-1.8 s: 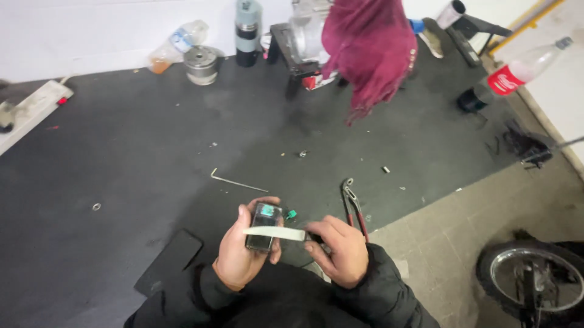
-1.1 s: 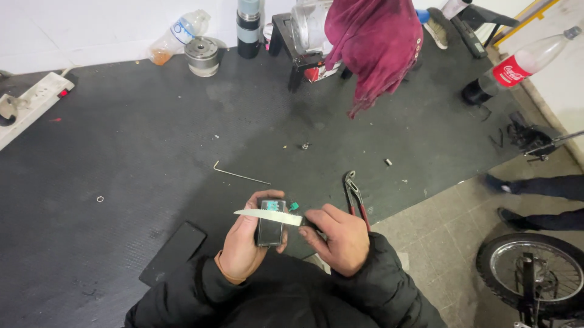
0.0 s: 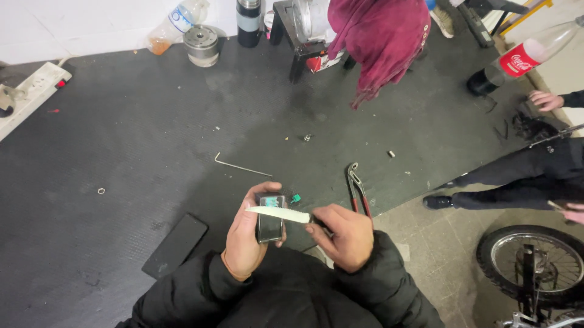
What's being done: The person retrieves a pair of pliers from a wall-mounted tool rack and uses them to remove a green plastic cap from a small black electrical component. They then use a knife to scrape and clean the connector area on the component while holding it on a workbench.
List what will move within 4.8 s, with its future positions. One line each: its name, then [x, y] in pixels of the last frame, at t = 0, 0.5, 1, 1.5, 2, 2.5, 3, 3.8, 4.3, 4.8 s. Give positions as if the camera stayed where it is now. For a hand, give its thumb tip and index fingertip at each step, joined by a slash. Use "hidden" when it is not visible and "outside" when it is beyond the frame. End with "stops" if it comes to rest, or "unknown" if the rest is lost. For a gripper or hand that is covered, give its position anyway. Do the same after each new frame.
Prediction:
small black electrical box with green connector: [270, 218] [272, 219] [261, 213] [266, 217] [262, 209] [273, 216] [271, 217] [278, 224] [275, 221] [276, 228]
knife with dark handle: [306, 218] [304, 216] [318, 224] [310, 217] [306, 221] [302, 233] [300, 235] [298, 230] [296, 225] [297, 231]
left hand: [247, 198]/[276, 187] [250, 199]/[280, 193] [238, 191]/[270, 184] [243, 194]/[272, 188] [278, 217]/[275, 191] [286, 222]/[284, 202] [286, 229]/[282, 203] [292, 226]/[289, 210] [290, 221]/[284, 206] [290, 231]/[286, 212]
right hand: [309, 227]/[313, 214] [308, 225]/[315, 211] [324, 234]/[325, 218] [326, 238]/[313, 213] [320, 241]/[308, 213] [302, 238]/[299, 247] [303, 239]/[307, 244] [293, 233]/[291, 246] [292, 231]/[298, 233] [293, 235]/[295, 240]

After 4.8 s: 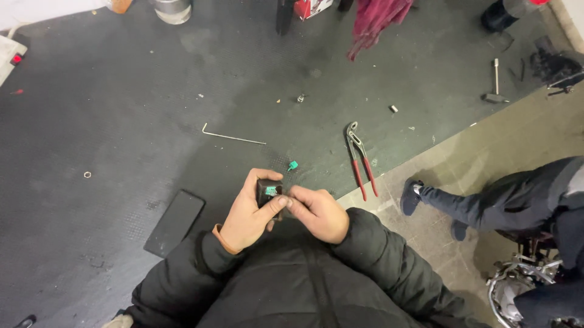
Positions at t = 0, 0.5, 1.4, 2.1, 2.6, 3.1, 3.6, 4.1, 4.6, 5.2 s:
small black electrical box with green connector: [269, 196] [267, 192] [265, 191] [262, 191] [267, 194] [251, 184] [250, 189] [250, 195] [250, 206] [251, 214]
knife with dark handle: [291, 198] [288, 194] [287, 193] [290, 196] [290, 194] [293, 186] [282, 187] [282, 194] [284, 202] [284, 213]
left hand: [284, 198]/[279, 178] [282, 192]/[276, 178] [280, 191]/[272, 176] [279, 193]/[271, 175] [288, 200]/[274, 176] [227, 164]/[264, 158] [227, 168]/[266, 168] [235, 171]/[272, 175] [238, 175]/[274, 185] [239, 180]/[281, 191]
right hand: [287, 202]/[290, 207] [285, 199]/[292, 199] [283, 199]/[287, 201] [289, 197]/[293, 197] [288, 196]/[287, 204] [294, 190]/[288, 195] [285, 189]/[287, 192] [282, 198]/[288, 199] [281, 206]/[286, 205] [282, 219]/[285, 209]

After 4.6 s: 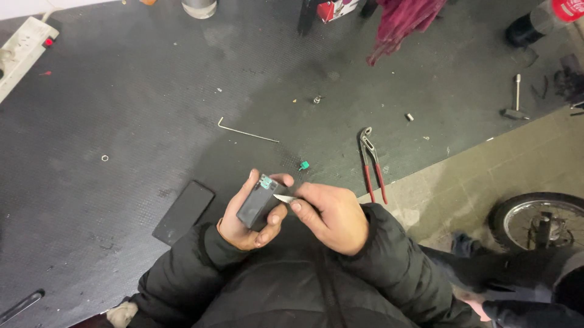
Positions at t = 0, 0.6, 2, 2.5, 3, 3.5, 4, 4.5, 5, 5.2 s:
small black electrical box with green connector: [261, 202] [262, 210] [225, 184] [225, 183] [225, 182] [226, 182] [232, 182] [232, 183] [236, 186] [237, 188]
knife with dark handle: [296, 200] [295, 212] [277, 180] [277, 182] [277, 181] [280, 183] [285, 181] [285, 182] [289, 178] [293, 177]
left hand: [251, 171]/[287, 184] [253, 176]/[293, 190] [234, 210]/[227, 174] [229, 206]/[231, 172] [232, 206]/[232, 170] [240, 213]/[225, 164] [245, 213]/[227, 161] [243, 214]/[225, 164] [242, 217]/[220, 176] [239, 218]/[220, 180]
right hand: [293, 205]/[297, 204] [293, 218]/[296, 208] [251, 205]/[246, 160] [248, 206]/[249, 160] [248, 204]/[248, 158] [252, 202]/[245, 150] [255, 198]/[247, 143] [254, 198]/[245, 140] [261, 194]/[254, 134] [263, 193]/[256, 135]

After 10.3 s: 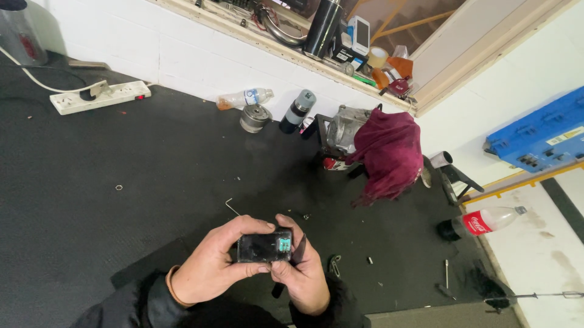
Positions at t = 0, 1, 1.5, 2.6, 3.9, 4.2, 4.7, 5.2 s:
small black electrical box with green connector: [265, 247] [251, 238] [244, 263] [247, 264] stops
knife with dark handle: [297, 257] [296, 258] [266, 278] [262, 265] [303, 259] [293, 263] [274, 274] [271, 278]
left hand: [267, 271]/[270, 230] [253, 250]/[252, 227] [245, 272]/[244, 252] [247, 272]/[245, 252] stops
right hand: [274, 261]/[280, 219] [295, 253]/[292, 246] [263, 276]/[266, 278] [260, 267]/[265, 270] [303, 256]/[292, 258] [285, 272]/[286, 254] [274, 281]/[275, 276] [270, 283]/[275, 281]

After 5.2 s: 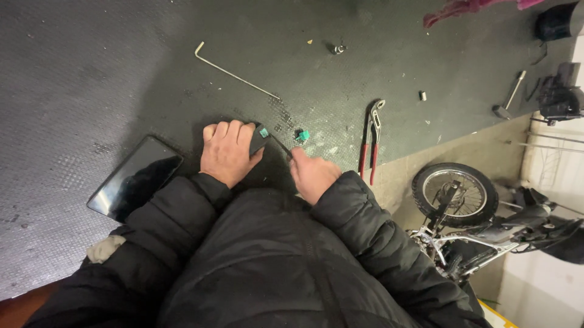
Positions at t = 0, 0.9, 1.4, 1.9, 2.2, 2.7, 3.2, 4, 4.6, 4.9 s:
small black electrical box with green connector: [257, 138] [257, 137] [258, 138] [259, 138] [259, 137] [259, 138] [260, 142] [256, 142] [267, 147] [266, 143]
knife with dark handle: [291, 155] [288, 151] [281, 143] [281, 142] [281, 142] [331, 117] [317, 110] [305, 155] [300, 159] [287, 162]
left hand: [260, 147]/[253, 126] [260, 147]/[252, 125] [258, 149]/[253, 126] [260, 151]/[252, 128] [261, 148]/[252, 126] [259, 150]/[253, 128] [262, 153]/[257, 127] [261, 155]/[248, 127] [274, 156]/[262, 133] [272, 153]/[265, 130]
right hand: [292, 162]/[297, 156] [293, 163]/[297, 157] [280, 147]/[288, 152] [280, 148]/[292, 151] [278, 148]/[287, 152] [328, 110]/[321, 125] [316, 117]/[317, 98] [300, 154]/[298, 156] [306, 180]/[306, 153] [295, 185]/[294, 158]

